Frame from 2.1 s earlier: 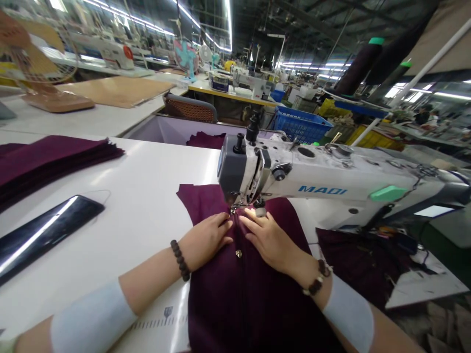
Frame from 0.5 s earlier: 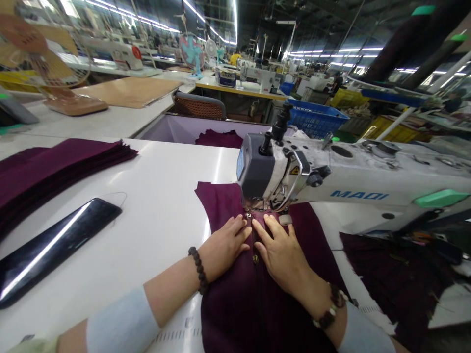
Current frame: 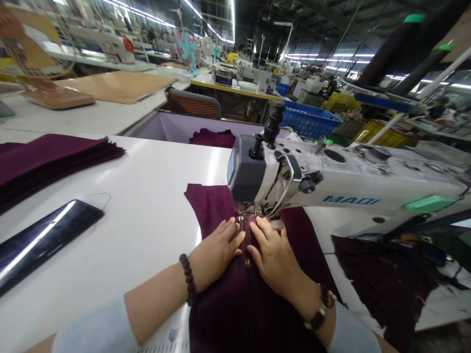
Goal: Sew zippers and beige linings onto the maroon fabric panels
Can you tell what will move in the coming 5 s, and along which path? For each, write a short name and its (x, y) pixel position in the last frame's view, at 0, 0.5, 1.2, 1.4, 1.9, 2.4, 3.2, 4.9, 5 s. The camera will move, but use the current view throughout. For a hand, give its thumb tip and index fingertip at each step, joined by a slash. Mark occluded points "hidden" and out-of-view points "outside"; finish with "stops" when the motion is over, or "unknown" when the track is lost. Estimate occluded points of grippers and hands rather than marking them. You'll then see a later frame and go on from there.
maroon fabric panel with zipper: (250, 275) (251, 274) (250, 270) (251, 268) (256, 276) (261, 297) (268, 314) (279, 277) (279, 279)
left hand: (240, 249)/(245, 235) (240, 248)/(245, 234) (241, 243)/(245, 230) (241, 243)/(245, 229) outside/(244, 330) outside outside outside outside
right hand: (252, 244)/(250, 224) (252, 244)/(252, 226) (251, 239)/(250, 222) (252, 236)/(250, 221) (264, 259)/(247, 259) (258, 266)/(244, 269) outside/(258, 339) outside/(301, 344) outside/(297, 340)

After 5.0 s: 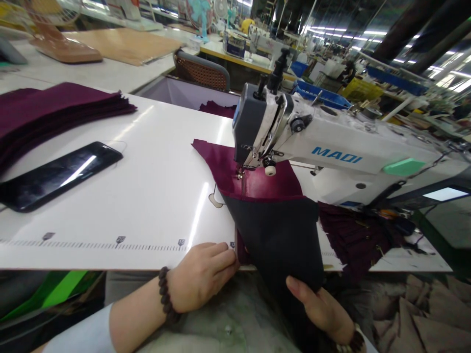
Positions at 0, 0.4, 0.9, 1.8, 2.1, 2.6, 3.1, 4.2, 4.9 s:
maroon fabric panel with zipper: (265, 216) (258, 214) (255, 223) (250, 216) (248, 212) (245, 205) (243, 200) (242, 200) (241, 192)
left hand: (239, 260)/(232, 274) (231, 258)/(226, 266) (235, 240)/(239, 222) (230, 261)/(240, 226) (232, 253)/(241, 220) (236, 231)/(240, 205) (234, 219)/(241, 195) (232, 221)/(241, 201) (235, 204)/(241, 191)
right hand: (284, 276)/(272, 262) (273, 280)/(261, 247) unknown

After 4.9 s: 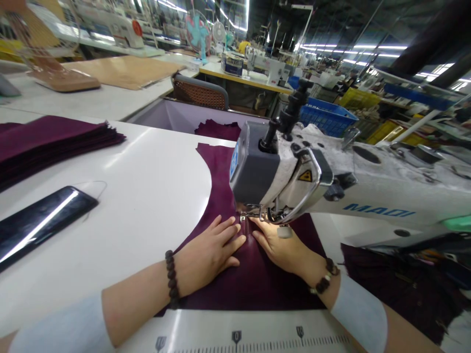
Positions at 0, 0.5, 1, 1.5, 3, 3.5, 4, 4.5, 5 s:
maroon fabric panel with zipper: (247, 240) (247, 230) (245, 231) (244, 232) (254, 252) (261, 262) (283, 264) (285, 263) (287, 262)
left hand: (239, 260)/(247, 239) (238, 242)/(246, 228) (238, 239)/(245, 227) (237, 240)/(245, 228) (236, 253)/(232, 231) (227, 268)/(229, 221) (250, 266)/(241, 223) (252, 262)/(241, 222) (252, 254)/(242, 223)
right hand: (256, 231)/(248, 221) (261, 223)/(255, 226) (261, 224)/(254, 226) (261, 224)/(253, 226) (253, 256)/(259, 228) (264, 240)/(270, 218) (253, 242)/(248, 220) (251, 243)/(247, 221) (250, 238)/(248, 219)

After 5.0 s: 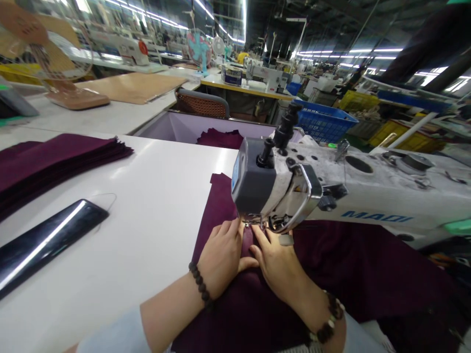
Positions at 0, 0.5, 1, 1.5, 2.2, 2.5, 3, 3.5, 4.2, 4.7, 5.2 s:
maroon fabric panel with zipper: (291, 270) (288, 270) (290, 271) (186, 307) (173, 319) (174, 312) (173, 304) (171, 302) (171, 304) (171, 308) (175, 314)
left hand: (256, 262)/(246, 230) (255, 259)/(243, 233) (255, 268)/(245, 228) (152, 231)/(152, 215) outside/(190, 327) outside outside/(186, 335) outside outside outside (208, 300)/(215, 264)
right hand: (254, 245)/(251, 227) (253, 242)/(250, 228) (262, 241)/(258, 226) outside/(245, 349) outside/(212, 336) outside/(197, 337) outside/(193, 339) outside/(202, 349) outside/(184, 346) outside/(220, 322) (272, 323)/(261, 294)

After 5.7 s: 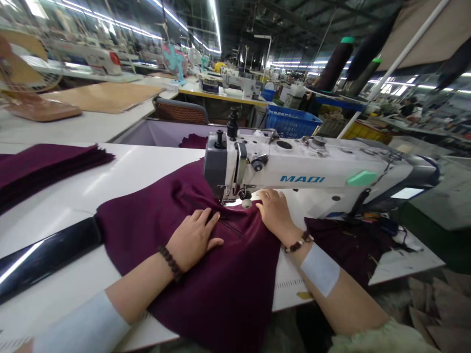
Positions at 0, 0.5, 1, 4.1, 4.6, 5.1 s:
maroon fabric panel with zipper: (199, 250) (195, 253) (193, 255) hidden (194, 136) (194, 136)
right hand: (258, 206)/(255, 199) (252, 251)/(247, 227) (256, 251)/(243, 238) outside unknown

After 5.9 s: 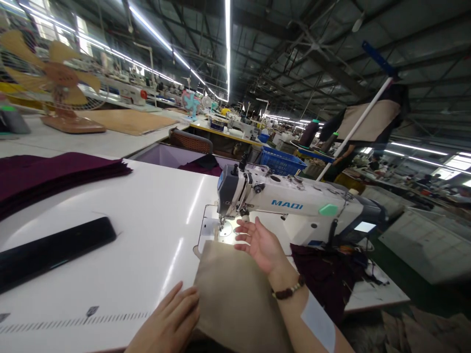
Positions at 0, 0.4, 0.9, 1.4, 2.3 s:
beige lining piece: (234, 294) (217, 279) stops
left hand: (191, 323)/(206, 314) (173, 326)/(185, 305) (170, 326)/(185, 305) (171, 329)/(187, 303) (181, 348)/(191, 301)
right hand: (255, 217)/(240, 224) (249, 217)/(236, 221) (241, 218)/(250, 227) (251, 222)/(248, 222) (248, 212)/(242, 232)

